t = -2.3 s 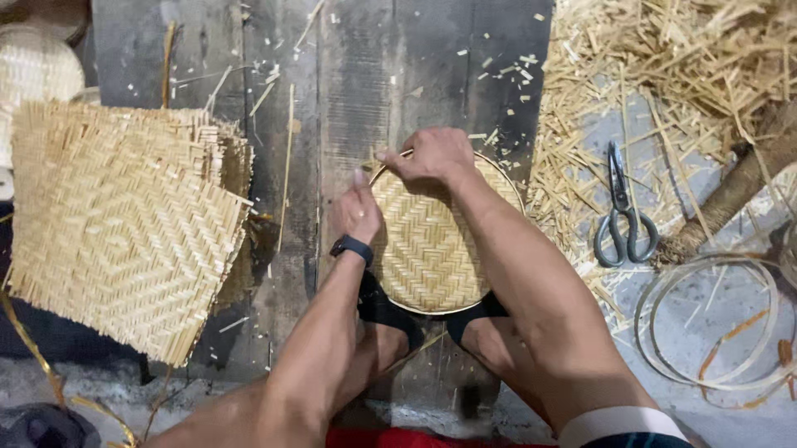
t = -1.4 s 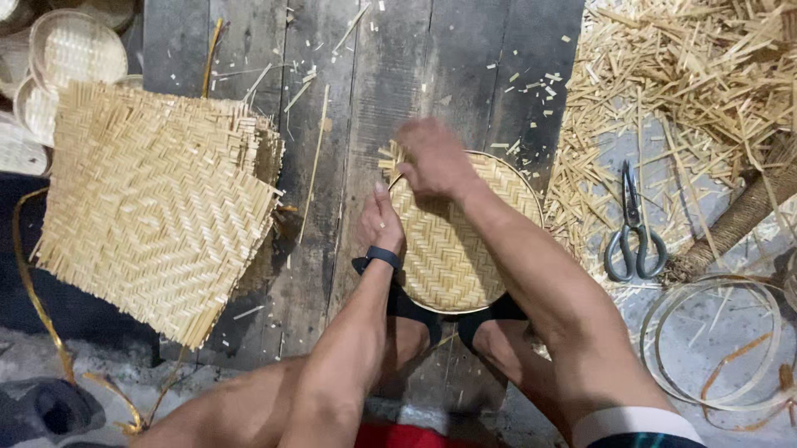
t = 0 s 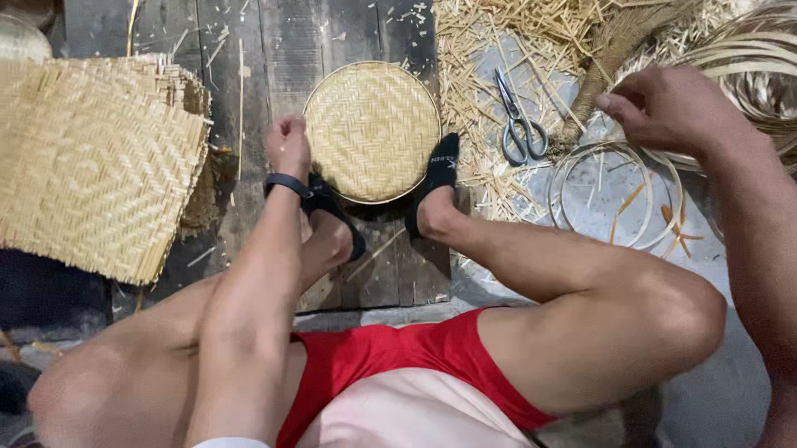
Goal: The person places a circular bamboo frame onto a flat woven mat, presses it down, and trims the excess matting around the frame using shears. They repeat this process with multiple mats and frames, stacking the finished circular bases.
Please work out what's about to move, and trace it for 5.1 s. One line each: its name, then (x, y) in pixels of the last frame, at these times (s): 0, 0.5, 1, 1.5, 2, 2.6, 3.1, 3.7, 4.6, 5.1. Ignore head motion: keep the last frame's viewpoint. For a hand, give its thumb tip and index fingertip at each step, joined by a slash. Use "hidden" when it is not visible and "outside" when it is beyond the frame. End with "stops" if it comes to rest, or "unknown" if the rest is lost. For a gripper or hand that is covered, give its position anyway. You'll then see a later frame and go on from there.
round woven bamboo tray: (372, 132) (368, 147) (388, 126) (391, 142) (391, 164) (387, 155) (388, 143) (386, 144) (391, 146) (392, 148)
round wooden mold: hidden hidden (388, 123) (390, 142) (391, 164) (388, 156) (390, 143) (388, 147) stops
metal shears: (517, 119) (517, 119) (517, 119) (517, 119) (517, 119) (513, 144) (479, 146) (453, 150) (460, 142) (455, 149)
left hand: (297, 110)/(296, 113) (293, 129)/(299, 131) (266, 107)/(293, 107) (386, 157)/(349, 143) (373, 181)/(363, 141) (426, 143)/(381, 113) (429, 147)/(385, 104) (431, 150)/(387, 105) (428, 167)/(405, 114) (419, 184)/(418, 125)
right hand: (596, 106)/(612, 108) (435, 143)/(443, 145) (495, 105)/(465, 111) (404, 134)/(403, 98) (406, 158)/(400, 122) (501, 168)/(512, 164) (463, 140)/(464, 151) (441, 155)/(447, 174) (468, 153)/(483, 147) (467, 157)/(481, 155)

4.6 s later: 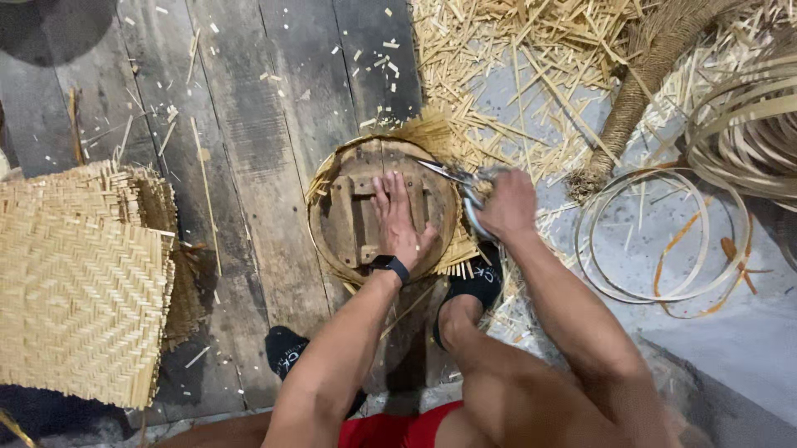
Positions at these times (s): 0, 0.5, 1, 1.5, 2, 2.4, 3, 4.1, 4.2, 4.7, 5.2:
round woven bamboo tray: (382, 209) (384, 211) (379, 217) (379, 218) (376, 222) (373, 226) (368, 227) (378, 223) stops
round wooden mold: (385, 212) (384, 213) (380, 219) (378, 221) (377, 225) (374, 228) (368, 228) (379, 224) stops
metal shears: (466, 183) (461, 187) (477, 190) (465, 181) (474, 184) (458, 178) (496, 172) (443, 174) (444, 177) (454, 186) (466, 181)
left hand: (428, 225)/(394, 172) (420, 245)/(411, 183) (408, 260)/(415, 201) (432, 219)/(377, 192) (427, 247)/(385, 202) (416, 263)/(389, 210) (404, 215)/(338, 195) (414, 263)/(402, 195) (407, 267)/(404, 200) (393, 270)/(401, 223) (425, 255)/(394, 212)
right hand: (475, 198)/(494, 187) (476, 198)/(493, 191) (479, 199)/(497, 187) (477, 194)/(493, 204) (487, 194)/(496, 194) (472, 188)/(483, 186) (492, 186)/(505, 186) (454, 188)/(477, 181) (458, 188)/(482, 187) (477, 201)/(486, 193) (484, 191)/(496, 188)

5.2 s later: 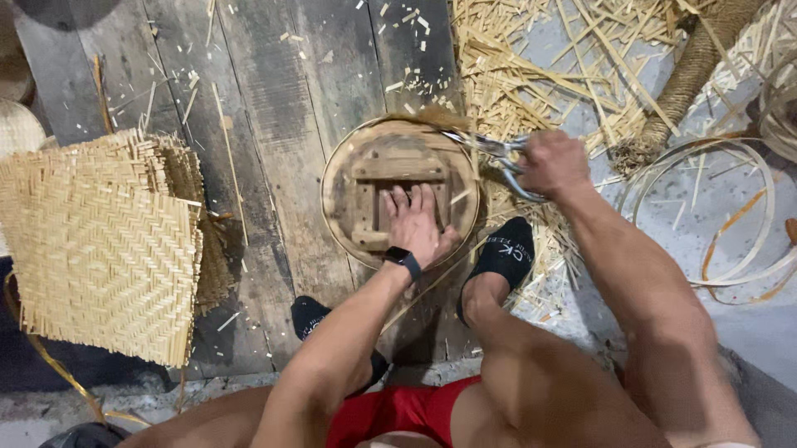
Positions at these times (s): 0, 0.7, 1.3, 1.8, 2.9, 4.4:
round woven bamboo tray: (401, 194) (402, 195) (400, 200) (406, 209) (400, 199) (369, 135)
round wooden mold: (401, 197) (402, 196) (400, 201) (403, 207) (403, 207) (398, 143)
metal shears: (501, 151) (469, 137) (496, 129) (563, 119) stops
left hand: (452, 229)/(421, 183) (432, 247)/(427, 196) (419, 263)/(428, 211) (436, 141)/(431, 133) (342, 157)/(334, 154) (356, 226)/(330, 213)
right hand: (519, 161)/(532, 159) (496, 158)/(517, 151) (510, 147)/(524, 143) (475, 204)/(480, 192) (468, 211)/(474, 211) (399, 171)/(389, 145)

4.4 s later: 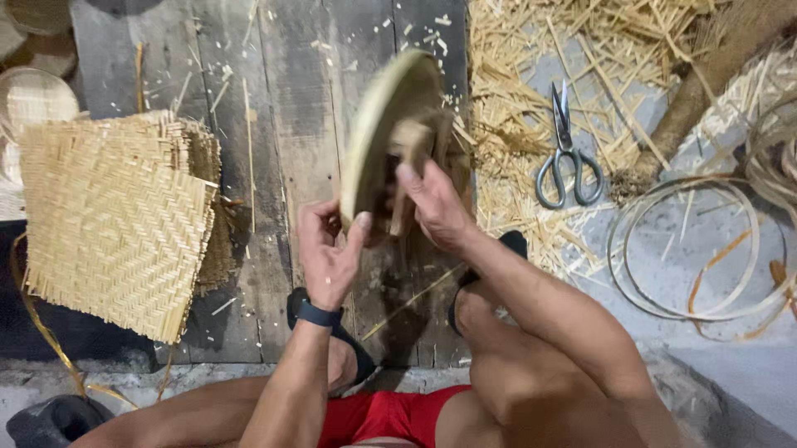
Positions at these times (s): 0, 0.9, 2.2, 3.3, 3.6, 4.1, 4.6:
round woven bamboo tray: (384, 139) (319, 142) outside stops
round wooden mold: (408, 152) (475, 234) (404, 166) stops
square woven bamboo mat: (115, 230) (115, 230) (95, 213) (319, 94) (403, 170) (396, 172) (446, 178)
left hand: (362, 222)/(339, 208) (267, 182)/(285, 178) (190, 227)/(180, 228) (309, 228)/(321, 192) (377, 248)/(368, 229) (331, 194)/(320, 196) (418, 248)/(420, 243)
right hand: (408, 173)/(400, 152) (543, 222)/(506, 207) (450, 226)/(435, 236) (504, 188)/(496, 203) (478, 186)/(481, 177) (434, 200)/(454, 160) (409, 218)/(409, 176)

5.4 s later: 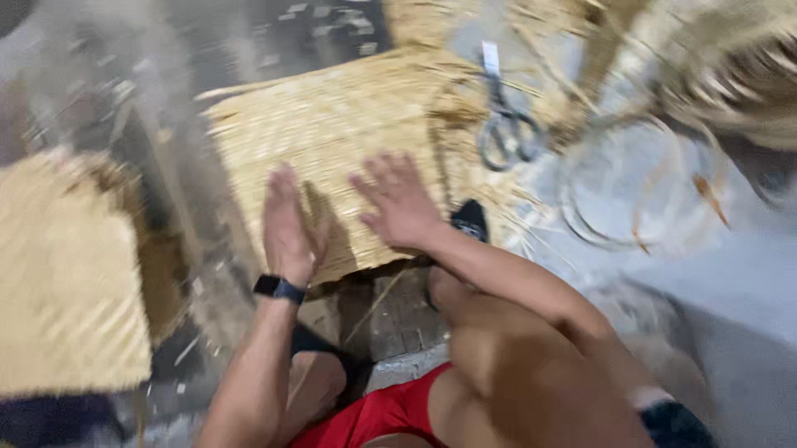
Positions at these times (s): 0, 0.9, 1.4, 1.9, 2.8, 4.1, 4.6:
thin bamboo hoop: (629, 182) (668, 199) (565, 270) (477, 296) (353, 150) (323, 122) (348, 155)
left hand: (326, 224)/(273, 178) (364, 249)/(328, 185) (477, 310)/(482, 250) (248, 231)/(319, 298) (93, 154)/(124, 209) (191, 183)/(190, 164) (263, 184)/(249, 168)
right hand: (361, 216)/(350, 175) (654, 235)/(658, 229) (575, 301)/(671, 223) (327, 270)/(404, 244) (563, 58)/(499, 51) (455, 101)/(451, 89) (426, 136)/(427, 126)

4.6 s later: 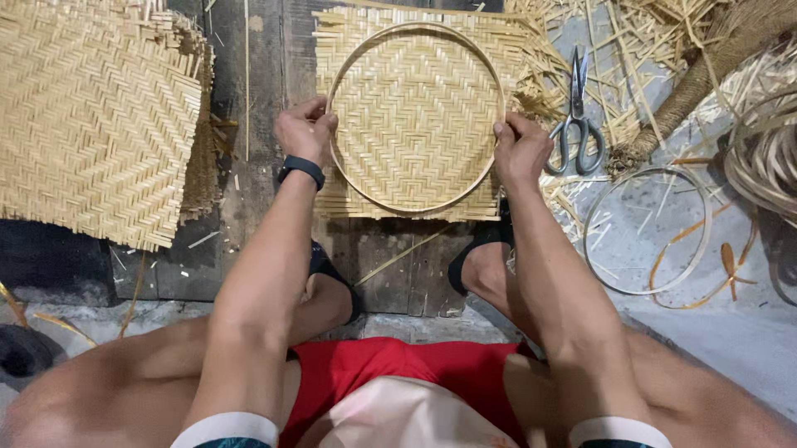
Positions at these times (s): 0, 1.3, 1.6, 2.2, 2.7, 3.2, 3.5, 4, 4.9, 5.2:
square woven bamboo mat: (417, 115) (417, 115) (419, 123) (414, 123) (415, 133) (419, 130) (417, 126) (418, 128) (414, 125) (399, 136)
thin bamboo hoop: (416, 118) (417, 125) (423, 119) (414, 122) (415, 134) (419, 128) (417, 123) (418, 128) (413, 128) (399, 138)
left hand: (332, 115)/(324, 95) (351, 88)/(336, 74) (419, 27)/(419, 29) (415, 37)/(407, 48) (418, 40)/(405, 58) (401, 21)/(398, 26) (332, 71)/(333, 88) (336, 65)/(342, 104) (301, 100)/(304, 109) (316, 106)/(343, 95)
right hand: (501, 125)/(506, 116) (474, 134)/(492, 111) (375, 215)/(380, 164) (441, 41)/(436, 38) (481, 63)/(473, 97) (422, 20)/(423, 17) (349, 56)/(384, 77) (368, 158)/(375, 106) (529, 151)/(537, 142) (487, 116)/(473, 115)

